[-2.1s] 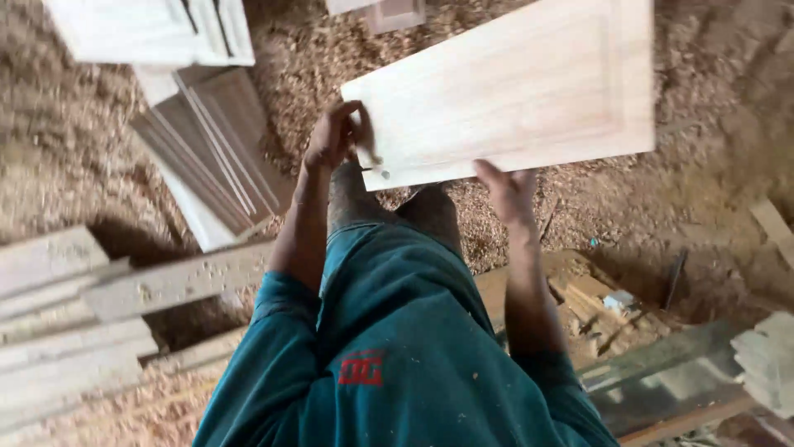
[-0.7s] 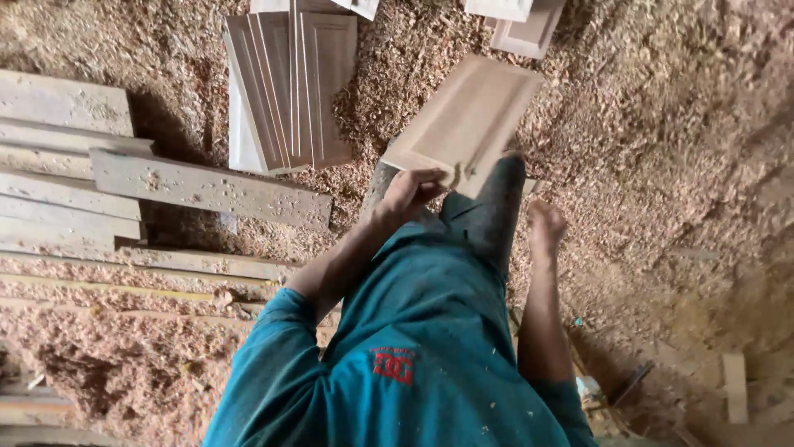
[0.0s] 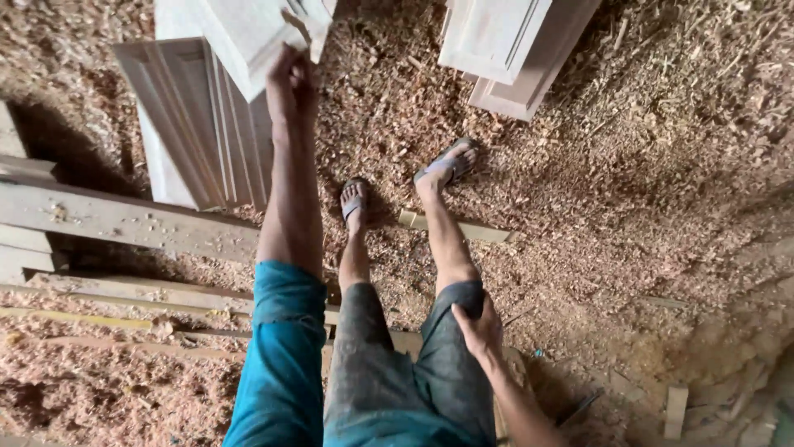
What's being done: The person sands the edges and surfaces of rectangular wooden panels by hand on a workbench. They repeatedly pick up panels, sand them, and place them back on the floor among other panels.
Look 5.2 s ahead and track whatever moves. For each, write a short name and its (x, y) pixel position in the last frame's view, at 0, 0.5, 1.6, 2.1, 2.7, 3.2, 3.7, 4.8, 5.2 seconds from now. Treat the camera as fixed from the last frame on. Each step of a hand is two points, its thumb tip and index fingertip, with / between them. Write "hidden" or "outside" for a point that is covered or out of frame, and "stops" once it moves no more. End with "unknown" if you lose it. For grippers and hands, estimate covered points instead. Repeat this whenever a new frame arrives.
pale wooden panel with cracked end: (258, 35) outside hidden hidden hidden hidden hidden hidden hidden
long pale wooden panel: (494, 32) (494, 32) (318, 74) (272, 8) hidden hidden hidden hidden hidden
wooden panel with brown stain: hidden hidden outside outside (510, 4) (562, 12) (520, 41) hidden hidden
short wooden panel: hidden hidden hidden hidden hidden hidden hidden (442, 228) (500, 267)
left hand: (295, 51)/(293, 57) (480, 77)/(465, 83) (346, 155)/(362, 165) (364, 83)/(363, 68) (468, 37)/(461, 27) (507, 69)/(529, 48) (420, 77)/(399, 54) (314, 297)/(322, 287) (351, 320)/(354, 305)
right hand: (455, 305)/(478, 289) (477, 296)/(494, 286) (482, 294)/(501, 281) (478, 290)/(495, 279) (489, 286)/(504, 274) (486, 287)/(500, 277) (480, 290)/(495, 278) (473, 272)/(472, 267) (501, 326)/(504, 318)

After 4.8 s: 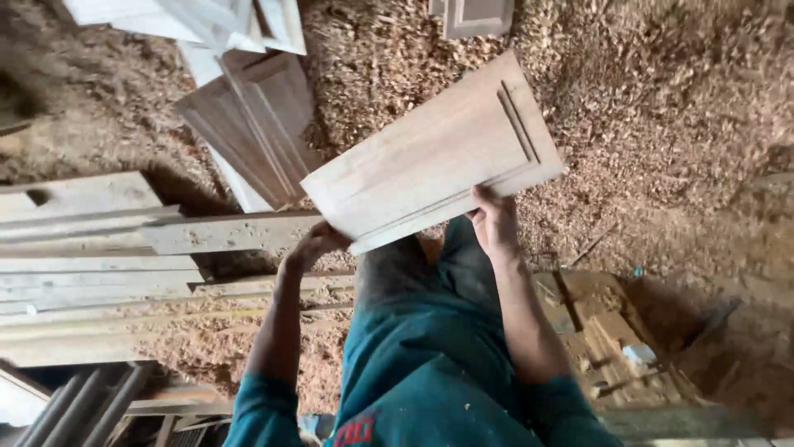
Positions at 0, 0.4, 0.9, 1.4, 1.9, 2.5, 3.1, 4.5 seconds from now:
short wooden panel: (434, 155) (478, 170) (483, 271) (455, 252) (326, 167) hidden hidden hidden
left hand: (340, 238)/(348, 231) (371, 250)/(374, 238) (352, 308)/(354, 295) (342, 316)/(338, 301) (348, 224)/(344, 223) (376, 42)/(367, 38) (477, 34)/(473, 39) (433, 80)/(444, 79)
right hand: (477, 187)/(478, 183) (495, 223)/(504, 217) (552, 287)/(561, 269) (546, 258)/(562, 237) (465, 205)/(488, 188) (472, 197)/(500, 170) (493, 187)/(520, 167) (586, 142)/(584, 121)

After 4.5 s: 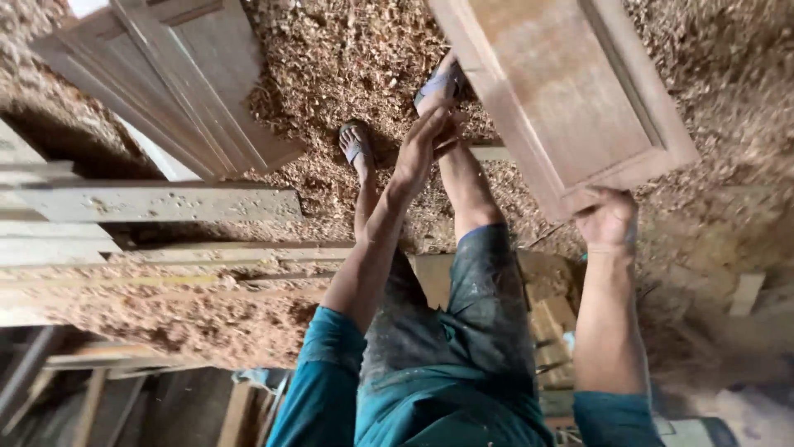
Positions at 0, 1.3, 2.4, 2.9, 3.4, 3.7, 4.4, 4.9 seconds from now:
wooden panel with brown stain: (561, 81) (196, 9) stops
long wooden panel with dark knot: hidden hidden outside outside (514, 48) (495, 62) (514, 108) (543, 114)
left hand: (441, 107)/(451, 94) outside outside (470, 90)/(462, 91) (445, 147)/(437, 146) (463, 158)/(465, 139) (392, 229)/(389, 184) (308, 175)/(305, 164)
right hand: (598, 191)/(599, 162) (504, 201)/(510, 185) (506, 194)/(511, 179) (624, 60)/(591, 50) (573, 140)/(552, 124) (539, 191)/(529, 174) (471, 170)/(478, 147) (487, 181)/(505, 156)

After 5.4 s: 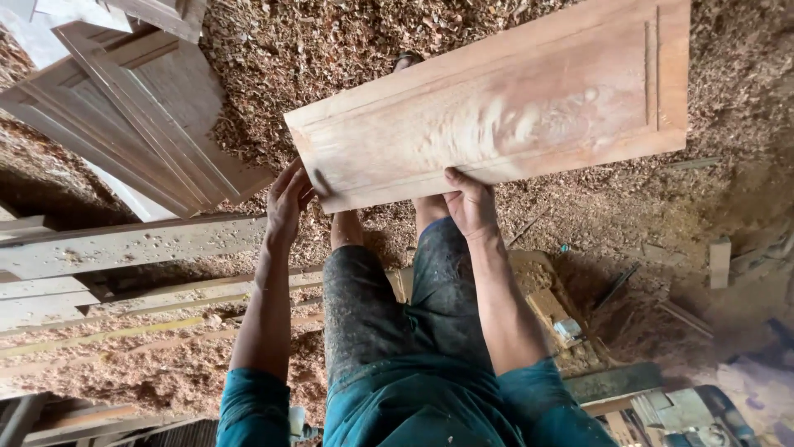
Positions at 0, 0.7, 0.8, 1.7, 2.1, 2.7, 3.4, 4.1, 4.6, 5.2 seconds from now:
long wooden panel with dark knot: (496, 112) (565, 368) (560, 402) (459, 439) (459, 441) (451, 420) (485, 419) (509, 418) (523, 408) (551, 406)
left hand: (302, 168)/(300, 157) (424, 355)/(418, 343) (437, 381)/(430, 379) outside/(488, 434) (474, 417)/(475, 402) (450, 389)/(456, 360) (505, 416)/(506, 394) (533, 420)/(532, 402) (551, 414)/(550, 400) (573, 406)/(578, 393)
right hand: (448, 172)/(466, 145) (539, 389)/(538, 347) (555, 426)/(555, 380) (439, 412)/(434, 407) (411, 433)/(408, 433) (469, 427)/(467, 430) (498, 406)/(495, 411) (521, 401)/(515, 410) (537, 392)/(529, 401) (561, 392)/(557, 409)

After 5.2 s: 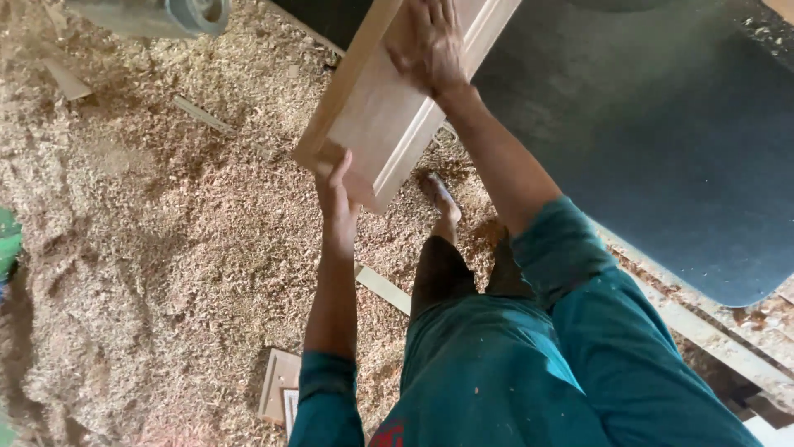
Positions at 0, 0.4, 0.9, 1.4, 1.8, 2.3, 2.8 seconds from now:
long wooden panel with dark knot: (416, 56) (513, 148) (629, 162) (581, 123) (552, 92) (513, 85) (479, 77)
left hand: (353, 160)/(340, 147) (420, 305)/(417, 294) (505, 282)/(490, 257) (500, 231)/(469, 228) (471, 209)/(454, 210) (447, 191)/(437, 192) (423, 174)/(409, 170)
right hand: (386, 42)/outside (550, 241)/(570, 193) (570, 166)/(595, 140) (529, 132)/(563, 85) (498, 112)/(529, 65) (464, 94)/(500, 44) (437, 76)/(470, 25)

